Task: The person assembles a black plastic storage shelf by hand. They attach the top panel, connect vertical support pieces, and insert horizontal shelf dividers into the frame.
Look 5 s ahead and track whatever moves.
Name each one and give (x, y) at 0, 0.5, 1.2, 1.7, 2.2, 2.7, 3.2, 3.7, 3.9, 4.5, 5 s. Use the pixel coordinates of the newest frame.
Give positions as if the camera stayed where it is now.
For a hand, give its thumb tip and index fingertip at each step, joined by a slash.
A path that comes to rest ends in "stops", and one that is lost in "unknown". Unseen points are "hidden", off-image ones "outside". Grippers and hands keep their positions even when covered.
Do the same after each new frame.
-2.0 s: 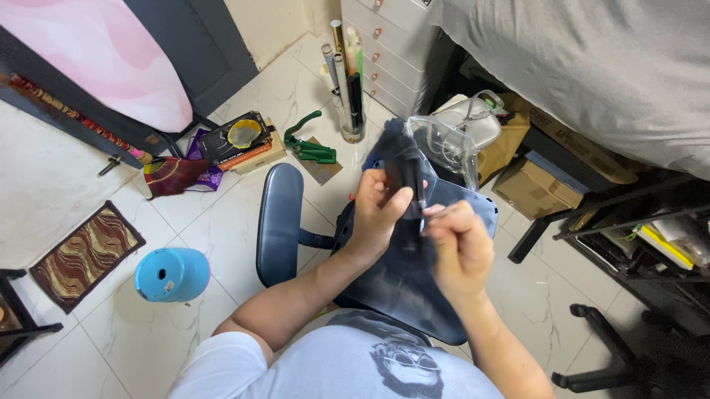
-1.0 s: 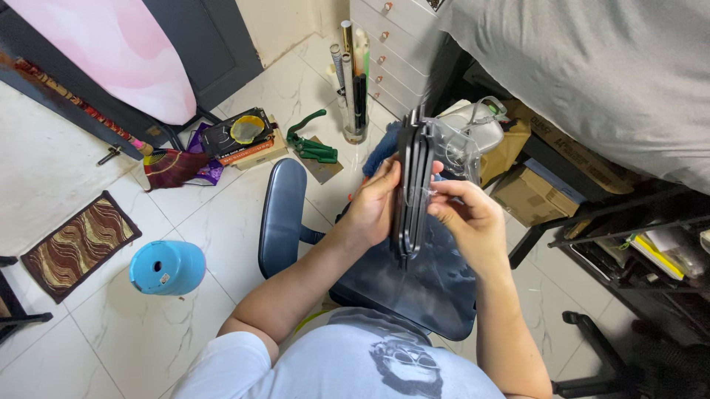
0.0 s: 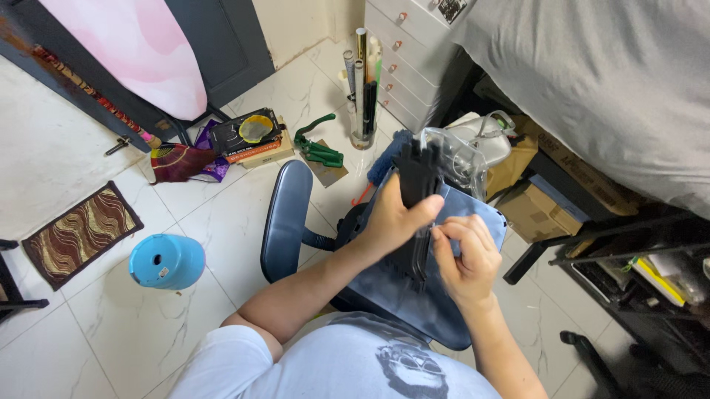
bundle of black plastic supports: (418, 205) (416, 207) (399, 227) (419, 211) (428, 244) (440, 243) (425, 250) (423, 215) (411, 217) (327, 185) (317, 162)
strip of clear tape: (433, 227) (439, 209) (425, 213) (442, 210) (469, 226) (478, 210) (504, 225) (469, 204) (447, 211) (384, 175) (338, 131)
left hand: (436, 199)/(427, 183) (437, 214)/(432, 194) (396, 189)/(429, 186) (435, 210)/(432, 190) (421, 223)/(445, 215) (439, 242)/(448, 225) (392, 287)/(442, 251) (418, 242)/(456, 212) (404, 250)/(439, 211) (339, 207)/(342, 164) (325, 168)/(334, 145)
right hand: (436, 231)/(443, 233) (450, 217)/(446, 219) (440, 223)/(441, 206) (434, 220)/(441, 223) (496, 205)/(492, 208) (504, 194)/(501, 196) (559, 179)/(558, 187) (485, 204)/(495, 190) (457, 211)/(460, 202) (394, 165)/(390, 161) (353, 126)/(344, 120)

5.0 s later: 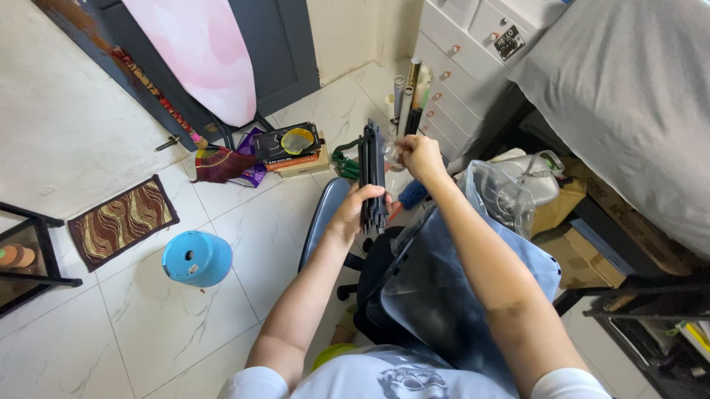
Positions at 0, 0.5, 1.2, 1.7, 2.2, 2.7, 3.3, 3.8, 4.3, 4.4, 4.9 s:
bundle of black plastic supports: (372, 181) (357, 161) (370, 169) (376, 176) (415, 178) (370, 164) (390, 170) (385, 167) (371, 156) (364, 151) (417, 185)
strip of clear tape: (392, 153) (386, 149) (387, 152) (389, 169) (435, 174) (398, 164) (413, 179) (409, 178) (398, 159) (401, 156) hidden
left hand: (380, 187)/(389, 166) (362, 164)/(366, 147) (380, 173)/(382, 157) (386, 181)/(384, 171) (426, 200)/(397, 167) (382, 174)/(381, 165) (400, 175)/(402, 169) (398, 175)/(398, 167) (385, 168)/(379, 156) (379, 162)/(373, 146) (432, 205)/(425, 180)
right hand: (407, 150)/(399, 143) (394, 146)/(390, 134) (393, 160)/(388, 146) (395, 164)/(392, 159) (442, 168)/(433, 159) (414, 178)/(402, 151) (417, 173)/(419, 161) (417, 181)/(415, 170) (409, 163)/(398, 150) (409, 155)/(405, 146) (456, 191)/(447, 189)

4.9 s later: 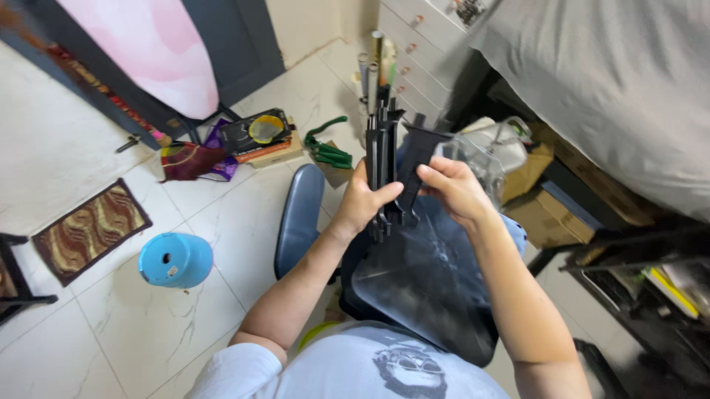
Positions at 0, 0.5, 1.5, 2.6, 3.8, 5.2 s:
bundle of black plastic supports: (382, 166) (363, 168) (388, 174) hidden hidden hidden
black plastic support piece: (417, 164) (528, 193) (474, 213) (478, 295) stops
black plastic support piece: hidden hidden hidden (444, 231) (392, 175) (432, 143)
left hand: (399, 186)/(390, 161) (382, 182)/(378, 160) (409, 196)/(394, 174) (437, 258)/(432, 219) (385, 160)/(409, 165) (400, 173)/(409, 163)
right hand: (422, 169)/(413, 167) (526, 188)/(523, 182) (474, 204)/(481, 182) (472, 243)/(477, 197) (467, 222)/(459, 196) (427, 157)/(428, 148)

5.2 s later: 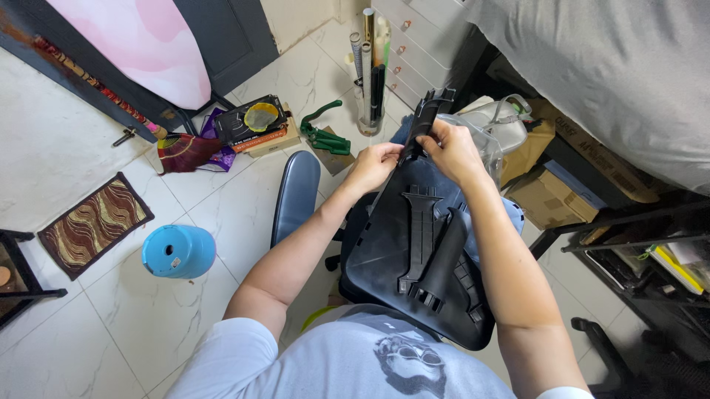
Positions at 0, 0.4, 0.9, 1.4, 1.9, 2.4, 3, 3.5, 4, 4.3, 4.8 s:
black plastic shelf panel: (430, 249) (429, 247) (429, 248) (432, 253) (430, 250) (438, 255) (438, 251) (441, 249) (446, 249) stops
black plastic support piece: (445, 258) (445, 258) (445, 258) (445, 258) (445, 258) (473, 253) (505, 247) (503, 220) (598, 185) (586, 183) (579, 187)
black plastic support piece: (419, 236) (419, 236) (419, 236) (419, 236) (419, 236) (419, 236) (458, 258) (460, 268) (460, 266) (458, 266) (451, 268)
left hand: (394, 157)/(403, 147) (399, 157)/(400, 149) (403, 160)/(409, 146) (404, 163)/(411, 147) (400, 162)/(411, 147) (408, 196)/(411, 156) (423, 273)/(457, 256) (437, 299)/(470, 274) (443, 297)/(470, 271) (444, 296)/(471, 271) (440, 302)/(476, 270)
right hand: (420, 139)/(421, 129) (420, 139)/(421, 129) (421, 145)/(422, 137) (423, 148)/(425, 139) (437, 159)/(443, 142) (440, 222)/(475, 195) (491, 211)/(486, 206) (486, 218)/(492, 212) (545, 196)/(560, 192) (540, 196)/(557, 190) (535, 200)/(547, 197)

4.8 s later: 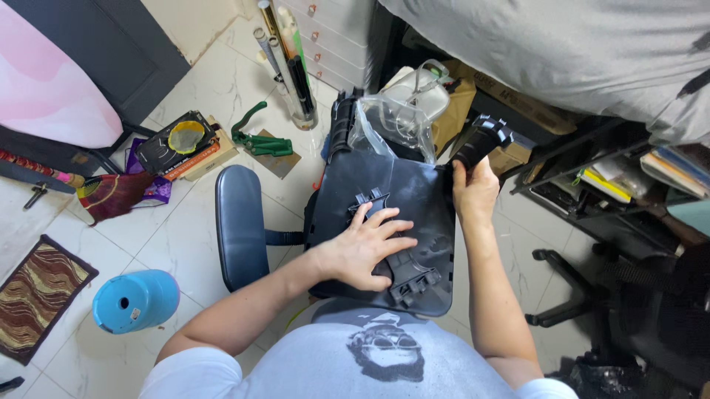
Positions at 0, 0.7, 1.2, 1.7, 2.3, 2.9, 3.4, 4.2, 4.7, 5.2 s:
black plastic shelf panel: (382, 233) (382, 235) (386, 232) (386, 225) (385, 226) (385, 226) (385, 226) (386, 218) (381, 217) (375, 226)
black plastic support piece: (390, 247) (400, 243) (400, 243) (401, 232) (439, 231) (483, 197) (522, 241) (491, 243) (485, 242) (486, 250)
left hand: (384, 284)/(410, 244) (452, 169)/(448, 162) (451, 171)/(451, 161) (446, 170)/(453, 150) (391, 232)/(404, 171) (428, 187)/(425, 173) (430, 265)/(450, 241) (409, 315)/(443, 253) (415, 291)/(437, 270) (404, 297)/(421, 270)
right hand: (457, 162)/(467, 156) (460, 163)/(468, 157) (456, 165)/(469, 155) (397, 256)/(416, 213) (461, 247)/(443, 219) (507, 227)/(495, 206) (517, 230)/(511, 222) (474, 232)/(470, 234) (465, 234)/(464, 232) (520, 271)/(574, 266)

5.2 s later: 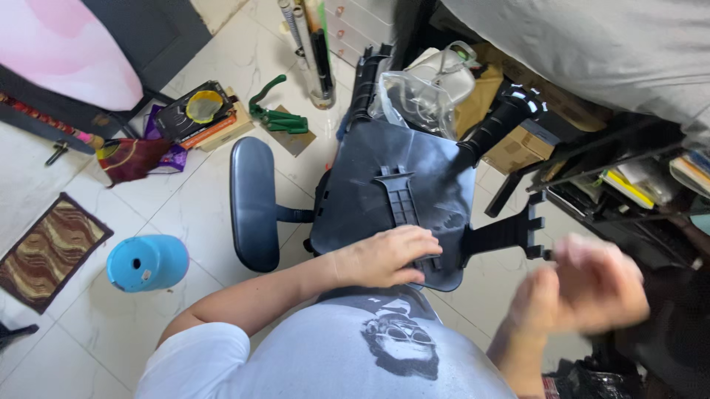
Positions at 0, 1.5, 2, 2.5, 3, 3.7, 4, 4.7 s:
black plastic support piece: (404, 211) (324, 158) (334, 177) (329, 178) (328, 188) stops
left hand: (418, 278)/(437, 252) (303, 179)/(325, 182) (324, 186)/(338, 172) (328, 182)/(342, 174) (341, 124)/(352, 133) (354, 135)/(364, 129) stops
right hand: (545, 257)/(602, 255) (320, 179)/(327, 154) (313, 195)/(324, 184) (309, 207)/(314, 182) (386, 94)/(386, 94) (381, 115)/(379, 109) (379, 113)/(378, 110) (364, 126)/(372, 126)

